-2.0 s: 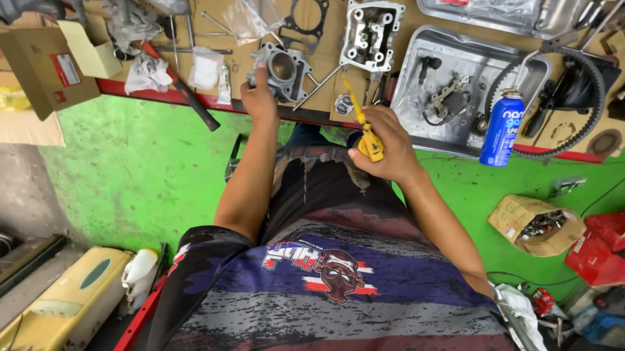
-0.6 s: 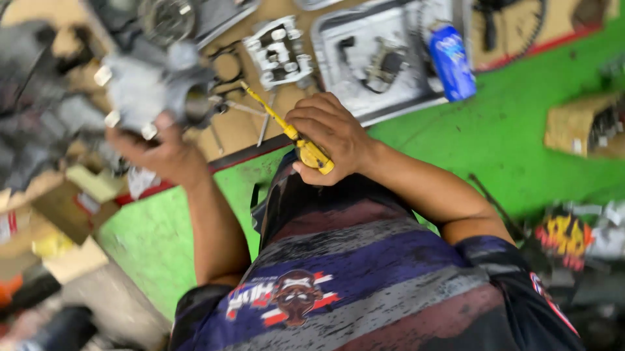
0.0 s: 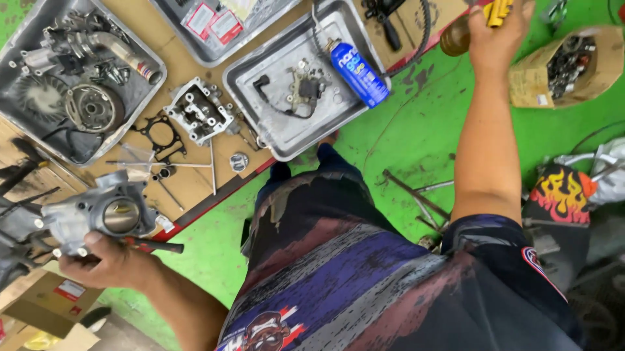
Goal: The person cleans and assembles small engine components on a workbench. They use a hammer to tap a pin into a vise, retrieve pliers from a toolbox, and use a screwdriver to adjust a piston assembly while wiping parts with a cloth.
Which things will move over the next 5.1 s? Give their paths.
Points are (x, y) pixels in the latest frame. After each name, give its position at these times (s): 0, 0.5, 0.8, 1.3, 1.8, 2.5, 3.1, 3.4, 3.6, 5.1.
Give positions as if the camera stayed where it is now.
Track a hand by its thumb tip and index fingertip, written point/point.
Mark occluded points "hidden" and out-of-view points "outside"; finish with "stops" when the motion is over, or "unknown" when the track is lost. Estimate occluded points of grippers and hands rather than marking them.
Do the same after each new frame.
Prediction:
grey engine cylinder block: (98, 214) (110, 235) (107, 184) (91, 164) (87, 185) (122, 168) (132, 174) (133, 170) (128, 170) (151, 194)
oil can with yellow spout: (474, 26) (443, 9) stops
left hand: (85, 237)/(79, 246) (116, 258)/(80, 270) (119, 194)/(81, 205) (129, 168)/(57, 180) (115, 183)/(66, 199) (127, 171)/(91, 182) (132, 164)/(103, 180) (133, 167)/(104, 179) (125, 176)/(109, 189) (102, 202)/(128, 197)
right hand: (482, 8)/outside (442, 1)/outside (256, 159)/(226, 157) (183, 165)/(172, 164) (179, 219)/(145, 189) (143, 214)/(135, 198) (187, 154)/(164, 157) (171, 204)/(161, 195) (140, 217)/(128, 197) (230, 161)/(191, 142)

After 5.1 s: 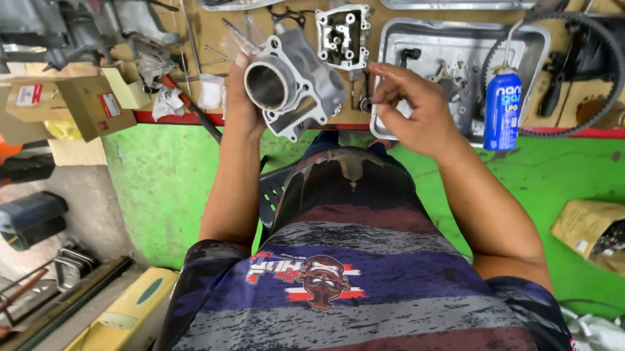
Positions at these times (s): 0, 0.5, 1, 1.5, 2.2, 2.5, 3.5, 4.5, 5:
grey engine cylinder block: (293, 83) (288, 100) (276, 99) (256, 105) (258, 88) (265, 83) stops
white cloth: (167, 103) (167, 103) (167, 103) (167, 103) (167, 103) (167, 103) (136, 99) (350, 87) (361, 197)
left hand: (241, 56)/(261, 69) (282, 59)/(294, 76) (282, 61)/(286, 80) (238, 40)/(237, 63) (257, 92)/(240, 88) (276, 95)/(245, 82) (126, 108)/(128, 106) (340, 56)/(344, 54) (347, 192)/(358, 204)
right hand: (379, 107)/(372, 66) (357, 107)/(340, 99) (352, 112)/(314, 95) (339, 147)/(314, 119) (429, 138)/(422, 112) (408, 134)/(403, 109) (371, 126)/(377, 93) (470, 117)/(448, 119) unknown

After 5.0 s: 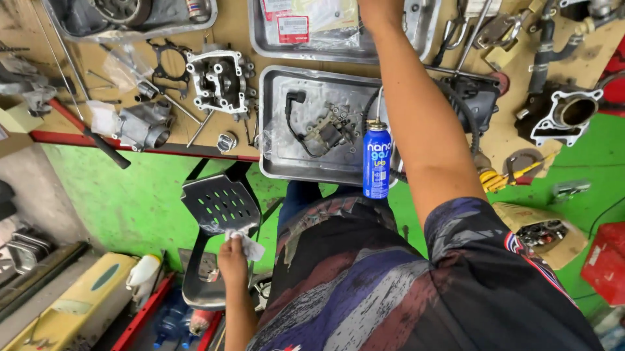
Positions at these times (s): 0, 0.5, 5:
white cloth: (246, 244) (243, 256) (249, 231)
left hand: (236, 237)/(245, 250) (237, 255)/(224, 251) (251, 244)/(255, 241)

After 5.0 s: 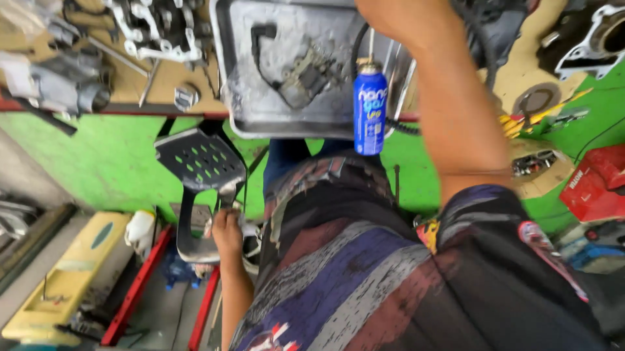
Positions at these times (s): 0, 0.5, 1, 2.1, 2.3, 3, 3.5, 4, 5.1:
white cloth: (228, 200) hidden hidden hidden (243, 183) (243, 215) (232, 241) (218, 246) (233, 268)
metal parts tray: (308, 66) (319, 81) (309, 86) (314, 83) stops
small metal pin: hidden hidden hidden hidden hidden (263, 200) (245, 214) (244, 232) (250, 244)
left hand: (233, 213)/(237, 210) (295, 108)/(295, 105) (260, 122)/(248, 117) (256, 171)/(249, 163) (255, 175)/(248, 166) (249, 200)/(253, 191) (233, 225)/(238, 218) (232, 241)/(234, 240) (236, 245)/(238, 245)

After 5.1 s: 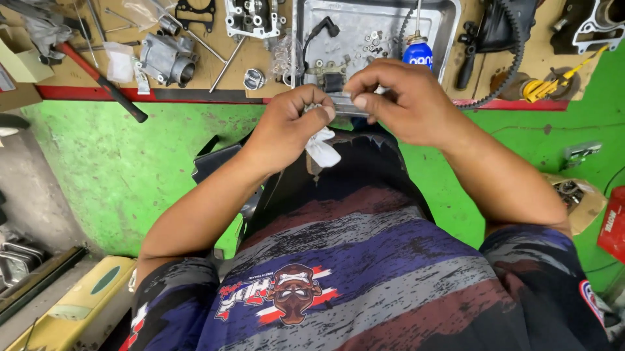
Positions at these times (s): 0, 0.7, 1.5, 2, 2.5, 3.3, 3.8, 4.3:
white cloth: (321, 146) (317, 124) (344, 132) (404, 171) (517, 255) hidden hidden hidden
small metal pin: (350, 98) (349, 110) (365, 133) (413, 183) (532, 259) outside outside hidden
left hand: (331, 112)/(331, 116) (341, 117)/(344, 104) (363, 126)/(363, 127) (414, 177)/(410, 178) (541, 254)/(530, 250) outside outside outside
right hand: (355, 101)/(346, 91) (358, 109)/(357, 102) (369, 130)/(366, 129) (417, 187)/(415, 185) (533, 268)/(525, 261) outside outside outside

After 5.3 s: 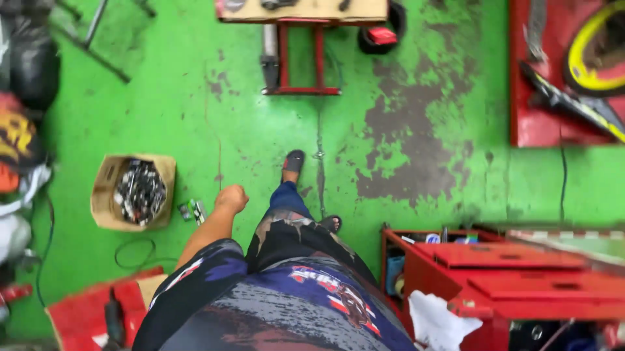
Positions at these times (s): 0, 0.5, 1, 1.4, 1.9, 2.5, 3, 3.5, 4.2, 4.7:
white cloth: hidden hidden hidden (92, 110) outside outside outside outside outside hidden
ball-peen hammer with teal handle: hidden hidden hidden (211, 0) outside outside outside outside outside outside
left hand: (244, 197)/(243, 197) (215, 201)/(216, 203) (114, 135)/(119, 137) (85, 97)/(92, 100) outside outside outside outside outside unknown

